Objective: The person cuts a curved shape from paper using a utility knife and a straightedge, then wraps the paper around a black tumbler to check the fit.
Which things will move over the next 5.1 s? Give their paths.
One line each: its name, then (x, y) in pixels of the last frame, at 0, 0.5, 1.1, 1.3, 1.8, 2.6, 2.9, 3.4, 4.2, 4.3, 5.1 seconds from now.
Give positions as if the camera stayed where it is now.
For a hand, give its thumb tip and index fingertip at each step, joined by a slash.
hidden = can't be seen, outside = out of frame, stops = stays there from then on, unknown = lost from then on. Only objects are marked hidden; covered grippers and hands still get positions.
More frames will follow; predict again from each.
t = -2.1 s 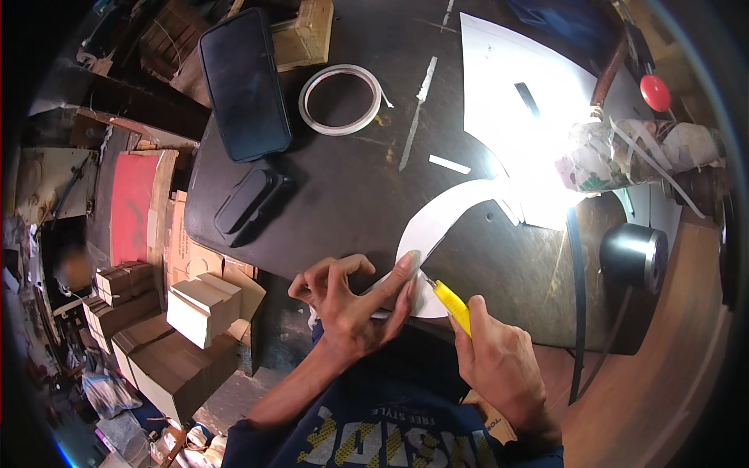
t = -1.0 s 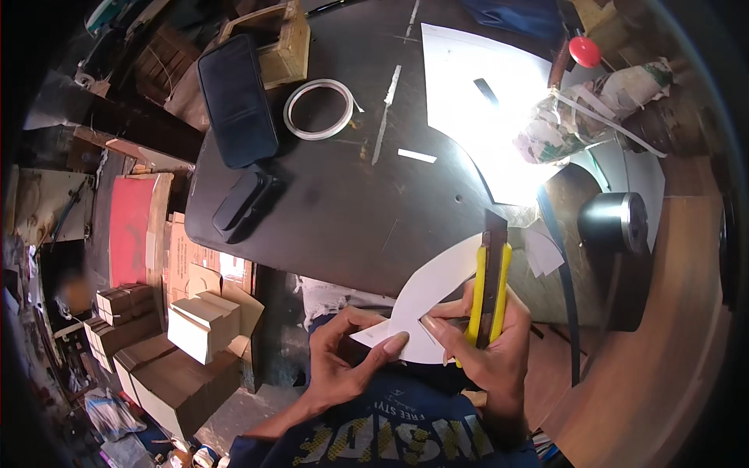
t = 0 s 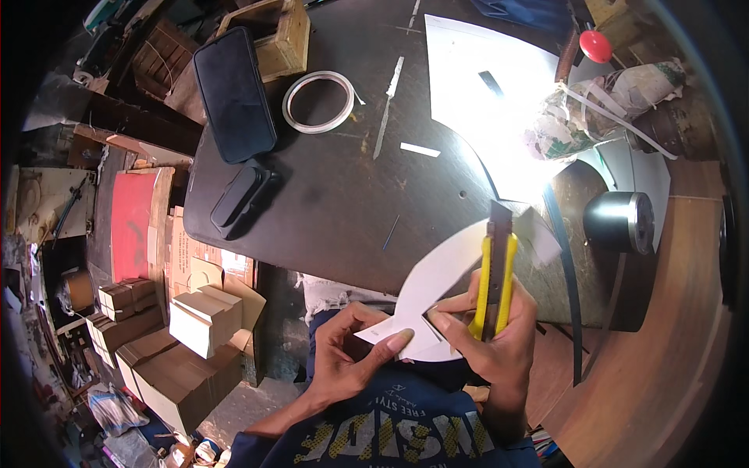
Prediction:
curved white paper cutout: (452, 257) (273, 167) (366, 141) (384, 165) stops
yellow utility knife: (495, 278) (491, 234) (443, 302) (540, 237) (547, 222) (540, 215) stops
left hand: (401, 336)/(393, 322) (288, 278)/(269, 263) (326, 207)/(315, 179) (311, 182)/(261, 131) (379, 397)/(390, 353) (267, 195)/(224, 162) (250, 166)/(205, 143) (238, 117)/(206, 98) (268, 154)/(218, 103) (267, 155)/(218, 103) (239, 107)/(225, 91)
right hand: (440, 312)/(461, 290) (470, 239)/(486, 229) (433, 320)/(444, 296) (524, 251)/(537, 238) (537, 233)/(551, 210) (537, 225)/(550, 211) stops

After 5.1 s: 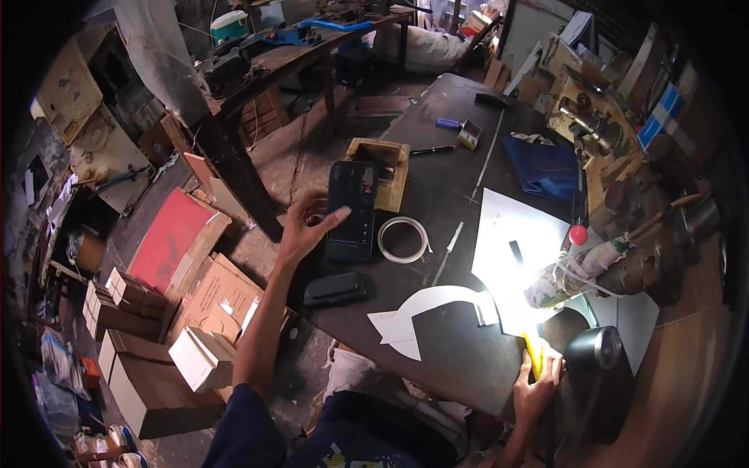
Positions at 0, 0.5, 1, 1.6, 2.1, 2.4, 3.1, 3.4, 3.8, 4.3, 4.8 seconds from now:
left hand: (345, 215)/(335, 195) (350, 254)/(333, 195) (345, 262)/(325, 195) (345, 261)/(326, 194) (345, 261)/(325, 197) (345, 263)/(322, 196) (340, 220)/(319, 184) (330, 237)/(333, 195) (327, 221)/(321, 178) (332, 221)/(321, 176) (356, 220)/(353, 176)

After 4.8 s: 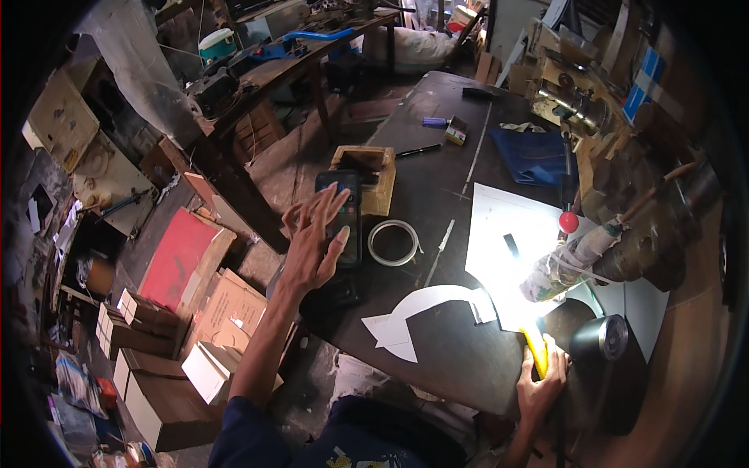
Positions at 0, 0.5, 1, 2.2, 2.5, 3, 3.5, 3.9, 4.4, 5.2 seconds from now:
curved white paper cutout: (428, 296) (428, 296) (428, 296) (428, 296) (428, 296) (428, 296) (428, 296) (428, 296) (421, 297) (451, 339)
black tumbler with steel rim: (600, 338) (600, 338) (600, 338) (600, 338) (600, 338) (600, 338) (600, 338) (600, 338) (599, 341) (455, 382)
left hand: (342, 229)/(335, 185) (316, 227)/(298, 187) (327, 221)/(307, 176) (303, 257)/(305, 222) (305, 262)/(310, 227) (305, 264)/(308, 226) (337, 279)/(341, 237) (360, 293)/(359, 259) (390, 325)/(373, 306) (410, 362)/(415, 349)
right hand: (533, 351)/(546, 337) (535, 349)/(546, 337) (536, 349)/(546, 337) (536, 351)/(547, 339) (535, 350)/(546, 336) (536, 352)/(547, 337) (535, 351)/(547, 337) (541, 356)/(560, 341) (574, 352)/(603, 333) (460, 412)/(463, 356)

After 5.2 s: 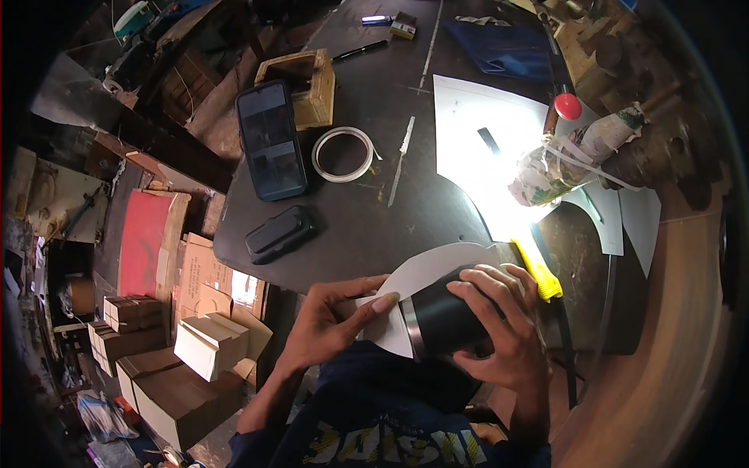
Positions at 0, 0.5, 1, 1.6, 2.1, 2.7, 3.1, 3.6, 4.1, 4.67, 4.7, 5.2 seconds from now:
curved white paper cutout: (435, 261) (425, 267) (430, 269) (434, 266) (436, 277) (437, 280) (439, 283) (440, 283) (442, 284) (449, 276) stops
left hand: (391, 299)/(394, 278) (385, 299)/(389, 287) (388, 300)/(391, 289) (383, 295)/(376, 286) (381, 303)/(379, 299) (385, 303)/(380, 299) (380, 304)/(375, 299) (381, 305)/(375, 298) (390, 298)/(387, 296) (399, 293)/(400, 287) stops
right hand: (461, 346)/(455, 283) (446, 351)/(502, 240) (463, 361)/(499, 237) (454, 356)/(496, 233) (450, 364)/(492, 256) (451, 360)/(497, 264) (442, 368)/(495, 264) (444, 365)/(501, 265) (449, 366)/(500, 269) (453, 369)/(503, 259) (457, 365)/(505, 259) (458, 363)/(506, 260)

